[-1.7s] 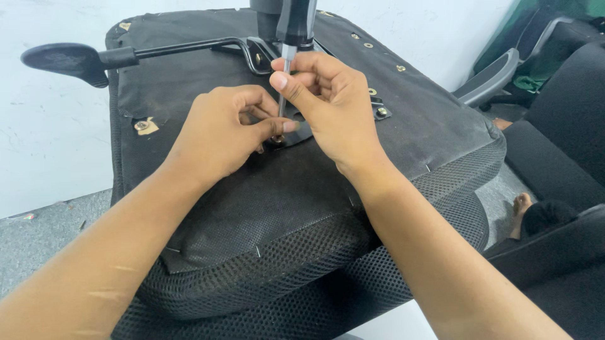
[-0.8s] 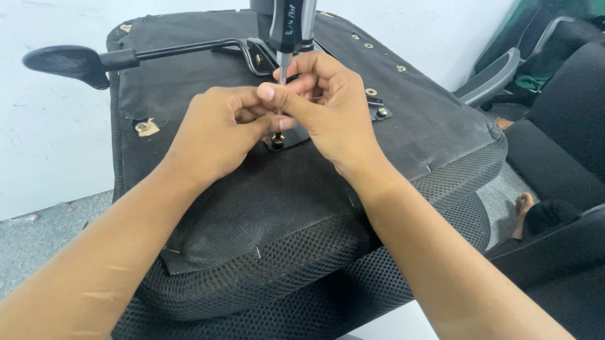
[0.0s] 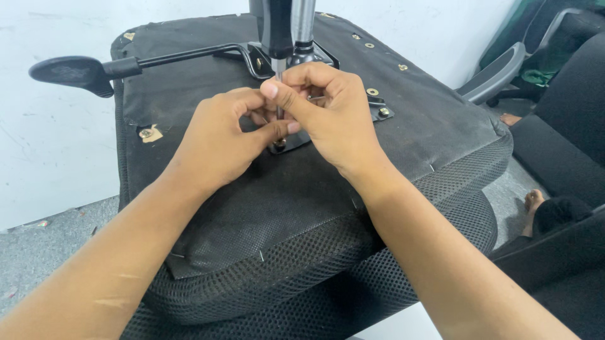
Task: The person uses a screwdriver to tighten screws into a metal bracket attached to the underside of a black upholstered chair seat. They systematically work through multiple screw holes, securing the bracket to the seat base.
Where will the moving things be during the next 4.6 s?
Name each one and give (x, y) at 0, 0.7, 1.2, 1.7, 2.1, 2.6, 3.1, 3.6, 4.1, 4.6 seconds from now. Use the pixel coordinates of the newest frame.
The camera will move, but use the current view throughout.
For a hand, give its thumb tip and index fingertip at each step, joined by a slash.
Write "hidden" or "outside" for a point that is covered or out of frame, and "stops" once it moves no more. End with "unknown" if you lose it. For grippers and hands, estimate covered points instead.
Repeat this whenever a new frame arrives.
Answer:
left hand: (293, 127)/(277, 118) (279, 122)/(273, 123) (293, 130)/(275, 126) (289, 128)/(278, 118) (284, 128)/(283, 119) (294, 127)/(279, 113) (283, 122)/(285, 116) (293, 125)/(279, 112) (281, 118)/(280, 116) (292, 123)/(280, 109)
right hand: (273, 88)/(273, 91) (284, 81)/(270, 78) (278, 84)/(272, 90) (276, 87)/(270, 89) (278, 83)/(278, 87) (276, 88)/(273, 90) (279, 86)/(267, 82) (271, 89)/(269, 89) (275, 85)/(261, 78) (270, 91)/(277, 93)

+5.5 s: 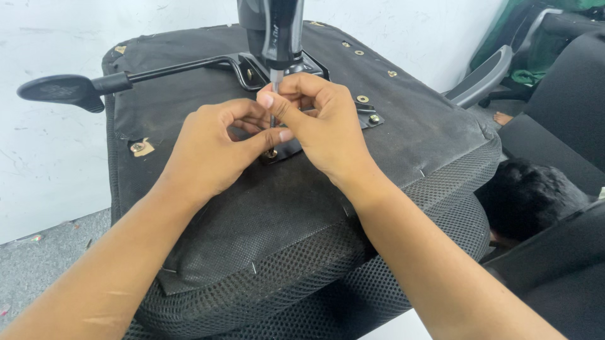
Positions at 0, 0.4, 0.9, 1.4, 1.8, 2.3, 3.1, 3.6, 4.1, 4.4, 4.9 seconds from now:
black-handled screwdriver: (277, 62) (283, 63) (270, 60) (280, 60) (268, 63) (266, 63) (268, 50) (271, 52) (278, 51) (282, 53) (269, 55)
left hand: (286, 136)/(271, 125) (276, 131)/(269, 127) (271, 130)/(271, 126) (281, 132)/(273, 126) (280, 130)/(264, 123) (270, 126)/(265, 120) (276, 128)/(268, 132) (278, 127)/(270, 135) (267, 136)/(266, 132) (268, 144)/(265, 130) (286, 125)/(281, 139)
right hand: (265, 97)/(264, 100) (267, 95)/(267, 101) (269, 99)/(257, 91) (272, 98)/(266, 95) (265, 101)/(261, 98) (261, 102)/(267, 103) (270, 64)/(247, 44) (257, 67)/(258, 14) (260, 56)/(261, 47) (263, 59)/(270, 48) (275, 18)/(237, 34)

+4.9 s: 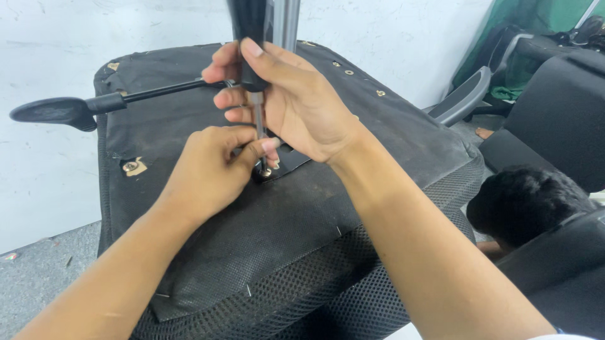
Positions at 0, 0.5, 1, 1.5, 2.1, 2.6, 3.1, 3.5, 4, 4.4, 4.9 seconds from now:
black-handled screwdriver: (253, 77) (258, 69) (253, 63) (250, 65) (250, 60) (255, 63) (254, 75) (257, 76) (248, 82) (271, 71) (277, 68)
left hand: (272, 144)/(268, 157) (271, 147)/(263, 143) (265, 147)/(261, 142) (268, 145)/(264, 154) (261, 152)/(250, 140) (264, 146)/(265, 155) (254, 147)/(264, 143) (252, 152)/(260, 147) (263, 145)/(269, 152) (264, 149)/(273, 154) (259, 151)/(273, 149)
right hand: (258, 45)/(221, 58) (265, 62)/(237, 65) (247, 56)/(231, 55) (232, 51)/(212, 46) (240, 68)/(237, 67) (249, 69)/(228, 50) (254, 95)/(238, 77) (253, 94)/(250, 68) (276, 56)/(234, 67) (264, 49)/(253, 83) (255, 54)/(254, 78)

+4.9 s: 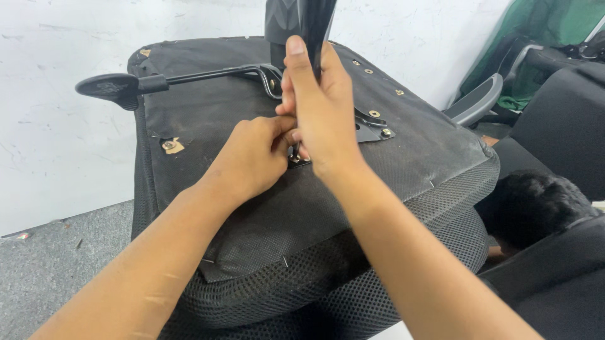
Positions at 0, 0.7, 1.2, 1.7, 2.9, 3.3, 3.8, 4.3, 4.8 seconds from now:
black-handled screwdriver: (313, 59) (293, 51) (299, 56) (293, 58) (290, 65) (293, 60) (308, 66) (293, 58) (305, 67)
left hand: (288, 136)/(300, 136) (295, 142)/(289, 140) (289, 147)/(282, 150) (293, 136)/(297, 140) (301, 140)/(284, 151) (285, 143)/(286, 141) (293, 146)/(286, 144) (297, 141)/(287, 148) (289, 151)/(280, 151)
right hand: (297, 43)/(290, 67) (287, 51)/(272, 56) (291, 59)/(285, 56) (274, 49)/(267, 47) (294, 47)/(268, 58) (281, 60)/(272, 61) (284, 60)/(295, 53) (290, 46)/(268, 56) (286, 63)/(290, 55)

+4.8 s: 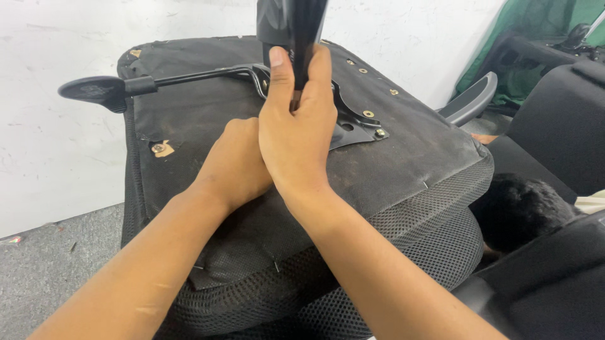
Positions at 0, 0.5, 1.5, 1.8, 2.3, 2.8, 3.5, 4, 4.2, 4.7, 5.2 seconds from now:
black-handled screwdriver: (301, 64) (288, 51) (475, 74) (478, 90) (427, 104) (409, 110) (414, 143) (406, 135) (415, 133) (444, 110) (433, 104)
black upholstered chair seat with metal bracket: (306, 175) (306, 175) (306, 175) (306, 175) (306, 175) (306, 175) (283, 166) (255, 167) (256, 168) (267, 156) (267, 146)
brass screw: (289, 158) (289, 158) (278, 157) stops
left hand: (285, 150)/(276, 150) (293, 142)/(287, 145) (300, 162)/(264, 151) (284, 143)/(267, 150) (287, 140)/(272, 149) (282, 137)/(268, 149) (190, 149)/(184, 123) (175, 156)/(174, 124) (185, 162)/(179, 129) (257, 180)/(226, 142) (305, 179)/(274, 140)
right hand: (280, 59)/(285, 51) (272, 34)/(257, 63) (481, 50)/(447, 79) (456, 57)/(438, 60) (395, 86)/(399, 98) (379, 95)/(386, 104) (381, 94)/(352, 131) (378, 87)/(352, 121) (391, 90)/(365, 120) (421, 71)/(393, 103) (412, 69)/(379, 105)

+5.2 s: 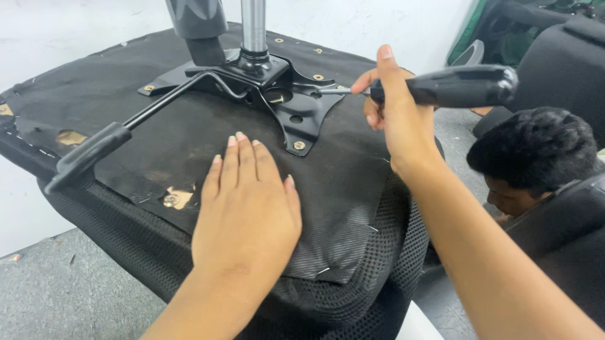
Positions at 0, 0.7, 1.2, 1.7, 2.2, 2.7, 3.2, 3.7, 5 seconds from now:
black-handled screwdriver: (416, 89) (341, 76) (241, 77) (224, 79) (173, 71) (162, 74) (163, 77) (157, 71) (175, 59)
black upholstered chair seat with metal bracket: (241, 153) (263, 151) (273, 152) stops
brass screw: (171, 199) (171, 199) (171, 199) (171, 199) (171, 199) (171, 199) (171, 199) (182, 174) (174, 177)
left hand: (289, 181)/(252, 142) (304, 167)/(244, 106) (244, 117)/(257, 109) (182, 101)/(231, 101) (148, 97)/(199, 116) (170, 113)/(188, 108) (173, 118)/(188, 113) (184, 122)/(184, 120) (186, 128)/(185, 122)
right hand: (391, 54)/(360, 94) (309, 37)/(302, 118) (226, 49)/(214, 45) (213, 53)/(202, 50) (161, 43)/(153, 16) (143, 41)/(144, 27) (140, 54)/(140, 32) (161, 78)/(153, 57) (170, 98)/(168, 94)

